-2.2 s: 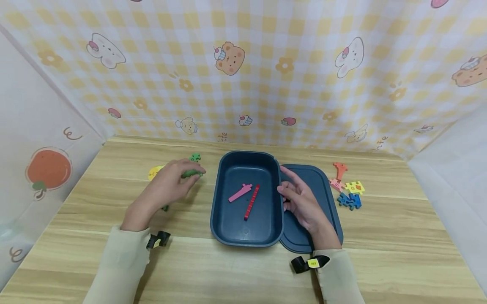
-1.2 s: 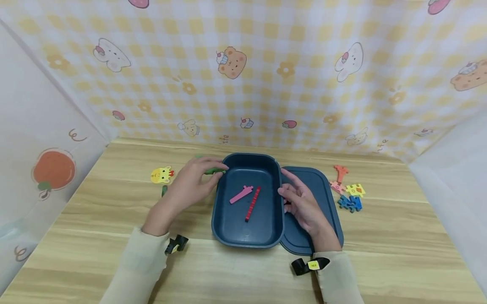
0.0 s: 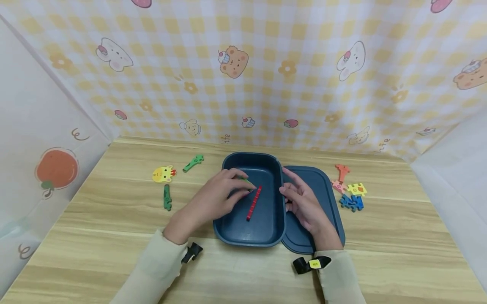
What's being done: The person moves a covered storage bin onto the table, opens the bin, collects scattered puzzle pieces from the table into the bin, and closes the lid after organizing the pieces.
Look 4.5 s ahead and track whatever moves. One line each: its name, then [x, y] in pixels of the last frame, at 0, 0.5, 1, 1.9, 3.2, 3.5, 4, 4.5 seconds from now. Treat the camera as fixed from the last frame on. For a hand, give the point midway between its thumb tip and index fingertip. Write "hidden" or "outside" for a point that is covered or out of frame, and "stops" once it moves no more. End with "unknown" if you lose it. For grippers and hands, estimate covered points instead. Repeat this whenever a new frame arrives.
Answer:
small wide green puzzle piece: [241, 185] [245, 191] [247, 196] [244, 205] stops
left hand: [248, 192] [249, 198] [252, 199] [216, 175] [166, 198] [165, 195] [166, 196] [170, 192]

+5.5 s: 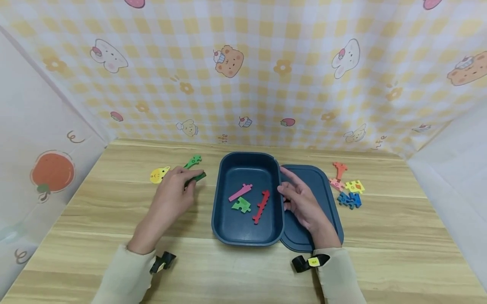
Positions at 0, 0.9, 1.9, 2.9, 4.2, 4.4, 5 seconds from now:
long dark green puzzle piece: [196, 178] [210, 176] [234, 188] [249, 199] [252, 192] stops
left hand: [194, 178] [213, 175] [241, 185] [249, 192] [206, 169] [195, 169] [174, 167]

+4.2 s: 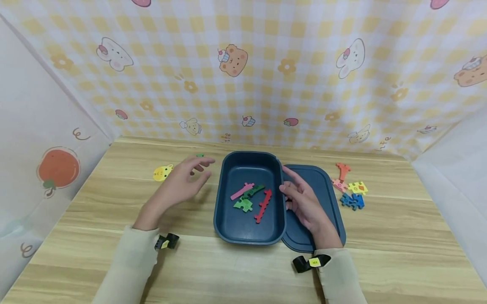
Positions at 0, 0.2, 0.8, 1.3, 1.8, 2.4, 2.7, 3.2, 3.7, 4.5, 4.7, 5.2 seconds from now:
yellow giraffe head puzzle piece: [161, 173] [161, 173] [161, 173] [169, 175] [168, 174] [167, 173] [167, 169] [168, 168] [170, 167] [180, 164] [181, 163] [195, 160]
left hand: [209, 168] [198, 167] [177, 166] [173, 173] [171, 173] [170, 171] [170, 166] [170, 167] [174, 165] [184, 160] [187, 161] [200, 158]

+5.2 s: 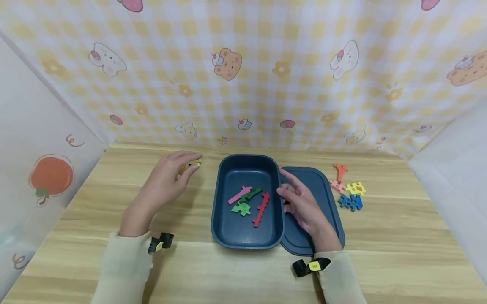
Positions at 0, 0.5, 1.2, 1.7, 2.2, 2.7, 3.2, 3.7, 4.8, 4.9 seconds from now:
yellow giraffe head puzzle piece: [190, 165] [210, 173] [226, 181] [235, 186] [243, 192] [256, 197] [260, 193] stops
left hand: [196, 162] [220, 170] [238, 180] [247, 186] [251, 190] [250, 193] [239, 182] [221, 170] [202, 163] [200, 162]

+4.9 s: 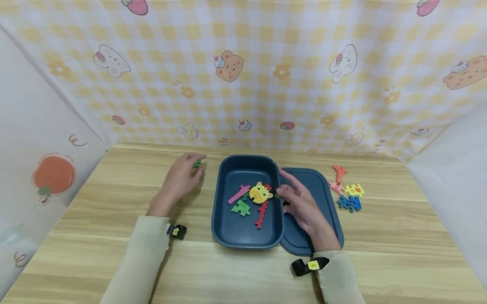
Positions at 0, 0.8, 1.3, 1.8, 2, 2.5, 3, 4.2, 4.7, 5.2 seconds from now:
long light green puzzle piece: [196, 165] [195, 164] [198, 164] [201, 165] [203, 166] [205, 165] [207, 165] [222, 168] [233, 174] [241, 180]
left hand: [201, 163] [191, 164] [192, 165] [196, 166] [198, 167] [200, 165] [203, 166] [221, 167] [232, 173] [241, 180]

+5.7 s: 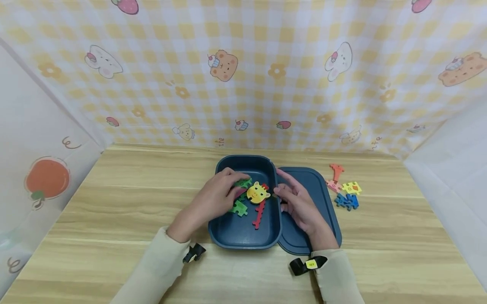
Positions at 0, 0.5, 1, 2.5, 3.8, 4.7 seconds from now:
long light green puzzle piece: [243, 184] [250, 194] [245, 198] stops
left hand: [244, 184] [249, 189] [243, 180] [213, 182] stops
right hand: [275, 179] [274, 179] [274, 179] [273, 178] [331, 175] [329, 183]

